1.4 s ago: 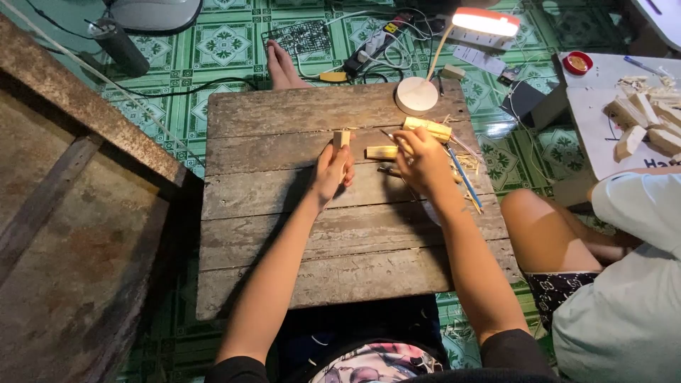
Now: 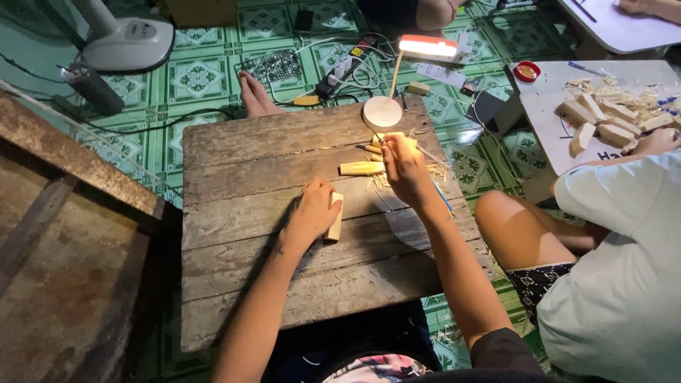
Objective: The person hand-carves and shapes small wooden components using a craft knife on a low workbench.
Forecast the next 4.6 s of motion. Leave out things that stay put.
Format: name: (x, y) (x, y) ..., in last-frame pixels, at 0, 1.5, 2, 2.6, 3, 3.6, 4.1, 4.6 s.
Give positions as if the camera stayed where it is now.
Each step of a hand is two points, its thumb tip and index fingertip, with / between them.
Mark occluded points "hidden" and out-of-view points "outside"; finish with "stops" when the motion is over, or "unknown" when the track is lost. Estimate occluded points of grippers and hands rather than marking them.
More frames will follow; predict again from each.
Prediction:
pale rectangular wooden block: (334, 217) (347, 236) stops
wooden-handled carving knife: (386, 147) (361, 251) stops
left hand: (340, 203)/(333, 193) (364, 261)/(331, 219) stops
right hand: (384, 149)/(380, 142) (369, 263)/(353, 242) (368, 264)/(353, 241) (367, 264)/(353, 241) (367, 263)/(354, 242) (373, 270)/(352, 240) (369, 267)/(353, 240) (369, 264)/(355, 240)

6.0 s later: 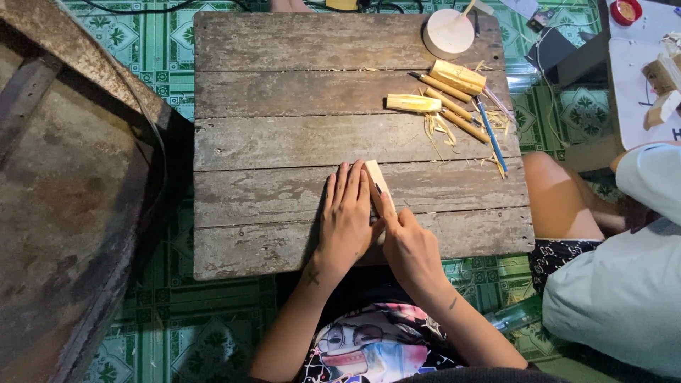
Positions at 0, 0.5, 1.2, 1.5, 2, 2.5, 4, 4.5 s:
pale rectangular wooden block: (379, 187) (379, 187) (380, 187) (380, 186) (379, 186) (394, 155) (379, 151) (365, 135)
wooden-handled carving knife: (386, 204) (385, 202) (382, 197) (382, 196) (381, 194) (391, 189) (420, 155) (391, 156)
left hand: (398, 216)/(363, 173) (380, 208)/(364, 173) (361, 203)/(363, 173) (358, 199)/(363, 173) (358, 200)/(364, 175) (395, 216)/(365, 174) (381, 115)/(389, 127) (349, 103)/(378, 126)
right hand: (395, 228)/(383, 191) (389, 224)/(380, 190) (386, 220)/(378, 184) (385, 222)/(376, 182) (382, 221)/(377, 179) (397, 209)/(387, 174) (420, 168)/(418, 145) (392, 168)/(395, 143)

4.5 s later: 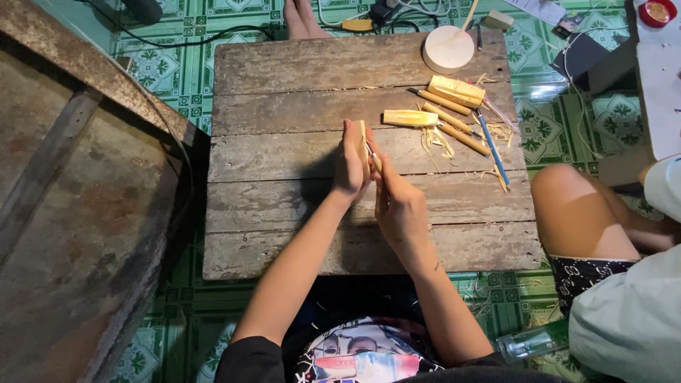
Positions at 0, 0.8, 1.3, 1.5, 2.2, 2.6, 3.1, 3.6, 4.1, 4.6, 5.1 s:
pale rectangular wooden block: (362, 147) (365, 149) (369, 149) (370, 149) (375, 151) (386, 157) (374, 154) (370, 148) (374, 142) (365, 151) (344, 124)
wooden-handled carving knife: (378, 164) (374, 163) (377, 162) (378, 162) (380, 161) (392, 152) (397, 158) (396, 171) (410, 141) (399, 121) (414, 116)
left hand: (342, 118)/(374, 138) (354, 122)/(376, 138) (364, 127)/(383, 143) (368, 126)/(386, 141) (372, 128)/(385, 137) (391, 141)/(401, 157) (352, 125)/(385, 146) (340, 125)/(384, 130) (316, 108)/(328, 106) (367, 130)/(387, 151) (321, 96)/(353, 114)
right hand: (379, 176)/(381, 152) (370, 171)/(374, 141) (377, 173)/(379, 148) (377, 175)/(381, 151) (382, 172)/(382, 152) (392, 160)/(391, 142) (398, 168)/(394, 152) (369, 175)/(386, 150) (384, 161)/(386, 133) (378, 147)/(375, 116) (401, 115)/(392, 111)

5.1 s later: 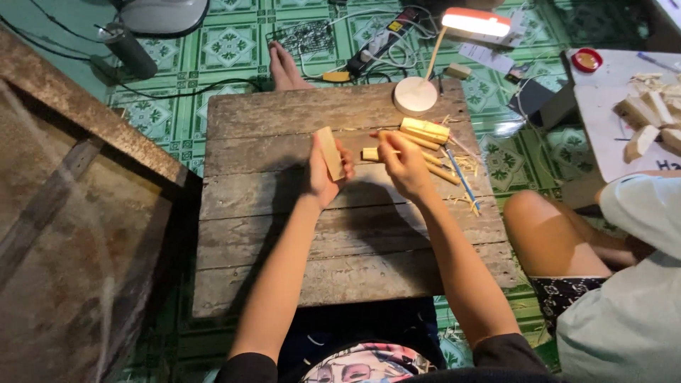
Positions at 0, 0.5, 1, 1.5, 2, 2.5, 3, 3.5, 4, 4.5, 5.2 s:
pale rectangular wooden block: (331, 154) (317, 154) (318, 153) (320, 154) (328, 154) (323, 154) (324, 152) (327, 152) (330, 152) (333, 153) (350, 156)
wooden-handled carving knife: (392, 145) (337, 169) (335, 169) (336, 171) (340, 164) (339, 167) (338, 166) (340, 164) (342, 163) (345, 162) (356, 159)
left hand: (309, 131)/(339, 146) (291, 132)/(327, 140) (292, 132)/(332, 138) (295, 135)/(335, 137) (307, 140)/(347, 137) (297, 135)/(339, 130) (299, 136)/(338, 132) (311, 137)/(346, 137) (318, 139)/(351, 140) (323, 138)/(353, 139) (353, 159)/(346, 147)
right hand: (380, 144)/(372, 141) (342, 178)/(334, 158) (339, 178)/(332, 156) (338, 181)/(331, 154) (342, 178)/(337, 149) (344, 179)/(334, 152) (344, 180)/(335, 150) (341, 180)/(337, 150) (341, 178)/(340, 148) (342, 178)/(343, 150) (348, 172)/(351, 149)

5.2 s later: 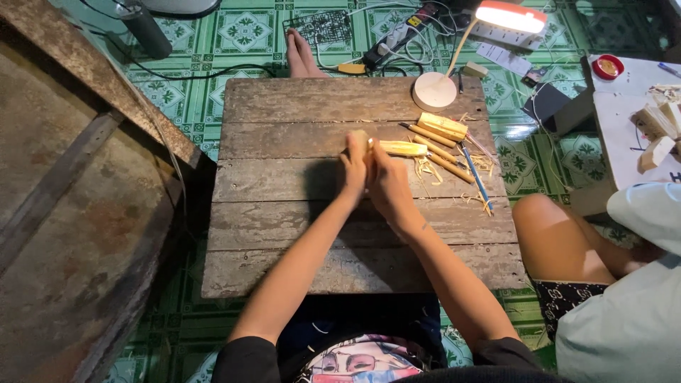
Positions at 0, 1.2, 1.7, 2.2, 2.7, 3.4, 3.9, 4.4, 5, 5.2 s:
pale rectangular wooden block: (361, 149) (354, 147) (357, 148) (377, 156) (350, 147) (341, 143) (340, 143) (344, 145) (352, 146) (354, 146)
wooden-handled carving knife: (372, 148) (365, 151) (368, 148) (387, 136) (372, 148) (357, 158) (357, 160) (358, 159) (364, 154) (366, 152)
left hand: (363, 153)/(357, 140) (343, 128)/(372, 133) (356, 122)/(372, 134) (380, 154)/(378, 138) (333, 127)/(369, 131) (325, 126)/(362, 127) (325, 128)/(359, 127) (332, 130)/(364, 129) (343, 133)/(373, 139) (343, 131)/(374, 139)
right hand: (363, 160)/(368, 137) (368, 158)/(363, 141) (369, 157)/(365, 142) (387, 145)/(381, 129) (372, 157)/(367, 138) (363, 167)/(356, 145) (359, 172)/(354, 149) (357, 178)/(357, 146) (364, 185)/(367, 142) (364, 184)/(369, 143)

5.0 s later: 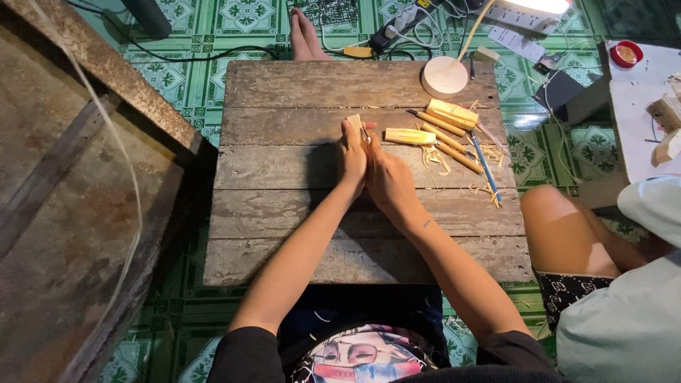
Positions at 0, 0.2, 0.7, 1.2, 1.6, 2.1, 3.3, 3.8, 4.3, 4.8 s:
pale rectangular wooden block: (356, 135) (359, 135) (367, 137) (377, 140) (366, 136) (351, 127) (327, 126) (343, 130) stops
wooden-handled carving knife: (369, 144) (371, 141) (378, 136) (385, 131) (388, 131) (378, 135) (373, 140) (374, 143) (362, 148) (356, 151)
left hand: (348, 121)/(378, 128) (348, 119)/(379, 128) (358, 133)/(359, 128) (371, 127)/(373, 133) (357, 114)/(386, 124) (369, 112)/(376, 121) (334, 105)/(340, 114) (329, 108)/(350, 110) (334, 105)/(350, 112) (326, 108)/(345, 116)
right hand: (368, 176)/(373, 132) (369, 175)/(375, 132) (376, 154)/(382, 126) (376, 140)/(385, 114) (390, 140)/(384, 120) (378, 145)/(374, 126) (375, 152)/(368, 138) (379, 152)/(373, 119) (365, 157)/(357, 130) (362, 161)/(347, 134)

